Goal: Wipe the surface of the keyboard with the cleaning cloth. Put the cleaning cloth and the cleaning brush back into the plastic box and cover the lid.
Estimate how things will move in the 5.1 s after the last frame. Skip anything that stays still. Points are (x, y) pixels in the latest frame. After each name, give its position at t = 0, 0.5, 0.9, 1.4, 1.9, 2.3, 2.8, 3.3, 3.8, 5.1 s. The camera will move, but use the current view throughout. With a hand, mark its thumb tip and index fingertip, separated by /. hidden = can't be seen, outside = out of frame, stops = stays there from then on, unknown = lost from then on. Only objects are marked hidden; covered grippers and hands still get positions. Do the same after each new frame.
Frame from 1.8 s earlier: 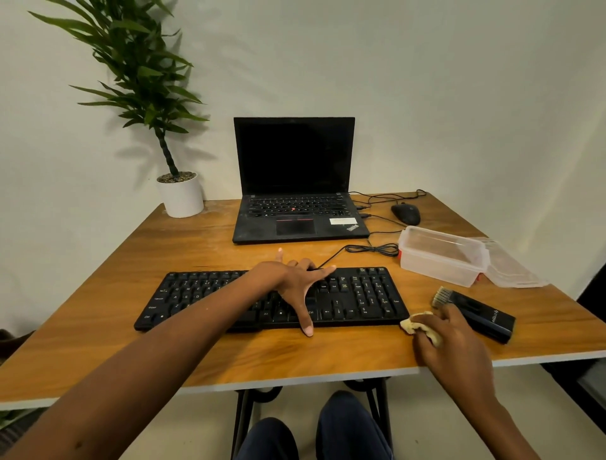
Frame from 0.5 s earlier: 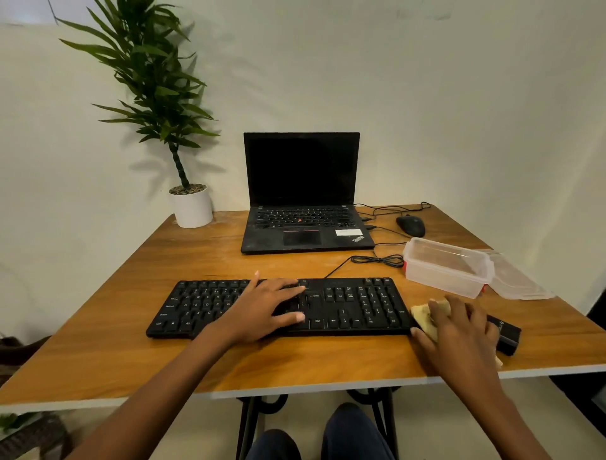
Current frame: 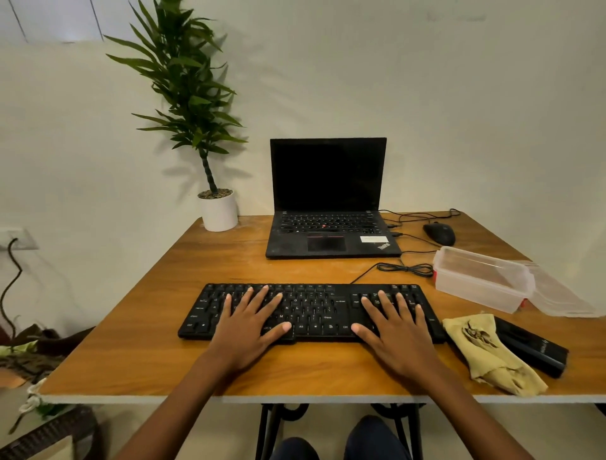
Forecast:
black external keyboard: (312, 311) (325, 283) (330, 273) stops
yellow cleaning cloth: (490, 355) (490, 355) (490, 355) (490, 355) (490, 355) (488, 355) (481, 323) (472, 294) (493, 243) (515, 272)
black cleaning brush: (528, 346) (528, 346) (528, 346) (528, 346) (528, 346) (528, 346) (528, 346) (528, 346) (528, 346) (507, 295)
left hand: (285, 326)/(280, 285) (307, 291)/(297, 265) (313, 279)/(303, 257) (317, 281)/(303, 259) (412, 296)/(416, 287) (461, 322)/(459, 323) (461, 302)/(464, 285) (441, 267)/(450, 279) (477, 232)/(470, 221) (492, 279)/(471, 267)
right hand: (356, 325)/(363, 290) (361, 285)/(372, 265) (364, 276)/(374, 258) (364, 276)/(376, 258) (511, 310)/(505, 307) (479, 318)/(487, 312) (477, 266)/(482, 260) (478, 255)/(478, 245) (504, 251)/(500, 232) (480, 311)/(505, 281)

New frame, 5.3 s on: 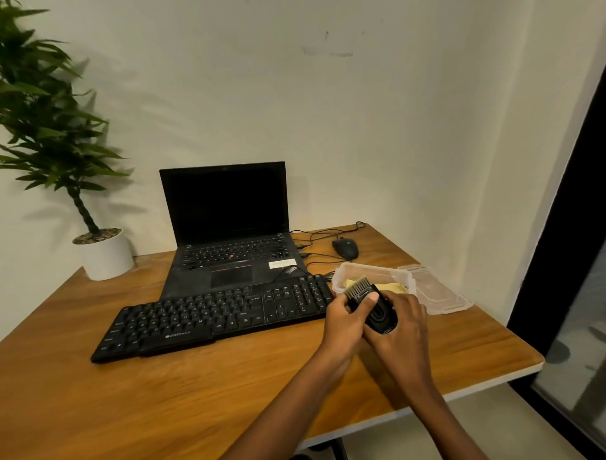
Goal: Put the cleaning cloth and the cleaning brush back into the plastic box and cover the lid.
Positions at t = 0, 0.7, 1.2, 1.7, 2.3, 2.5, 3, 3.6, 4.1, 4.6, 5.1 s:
black cleaning brush: (372, 305) (374, 292) (377, 283) (374, 281) (395, 284) stops
clear plastic box with red latches: (374, 281) (374, 281) (374, 281) (376, 289) (395, 294) (397, 298) (398, 299) (403, 306) (402, 301) (402, 298) (398, 297)
clear plastic lid: (438, 291) (438, 291) (438, 291) (438, 291) (445, 259) (399, 263) (402, 285) (400, 291) (400, 291) (400, 290) (395, 289)
left hand: (374, 294)/(371, 291) (374, 287)/(380, 282) (368, 283)/(372, 280) (347, 276)/(343, 266) (370, 275)/(355, 254) (354, 267)/(349, 250) (359, 276)/(358, 255) (420, 295)/(418, 288) (434, 318)/(428, 291) (437, 310)/(429, 293) (440, 304)/(427, 295)
right hand: (360, 318)/(380, 290) (362, 305)/(383, 282) (361, 293)/(384, 270) (368, 278)/(371, 270) (450, 252)/(458, 253) (404, 276)/(404, 265) (383, 307)/(382, 287) (431, 317)/(441, 306) (437, 316)/(439, 312) (450, 293)/(445, 295) (383, 261)/(378, 258)

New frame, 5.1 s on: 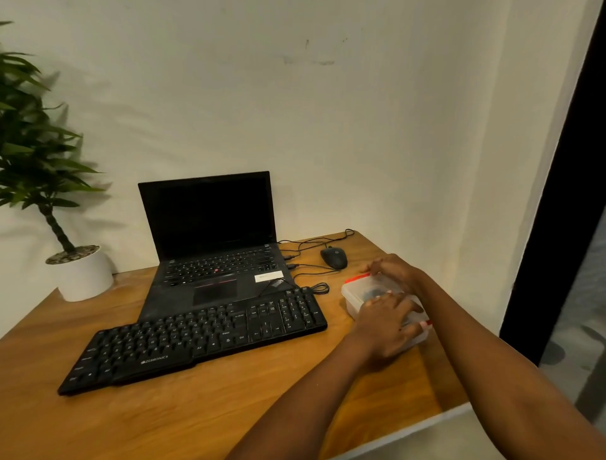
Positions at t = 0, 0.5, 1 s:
black cleaning brush: (376, 296) (379, 286) (382, 278)
clear plastic box with red latches: (383, 315) (381, 308) (384, 289)
clear plastic lid: (383, 302) (382, 295) (384, 277)
left hand: (429, 317)/(416, 306) (427, 309)/(406, 303) (383, 290)/(368, 273)
right hand: (372, 272)/(366, 269) (390, 265)/(382, 272) (376, 275)/(380, 271)

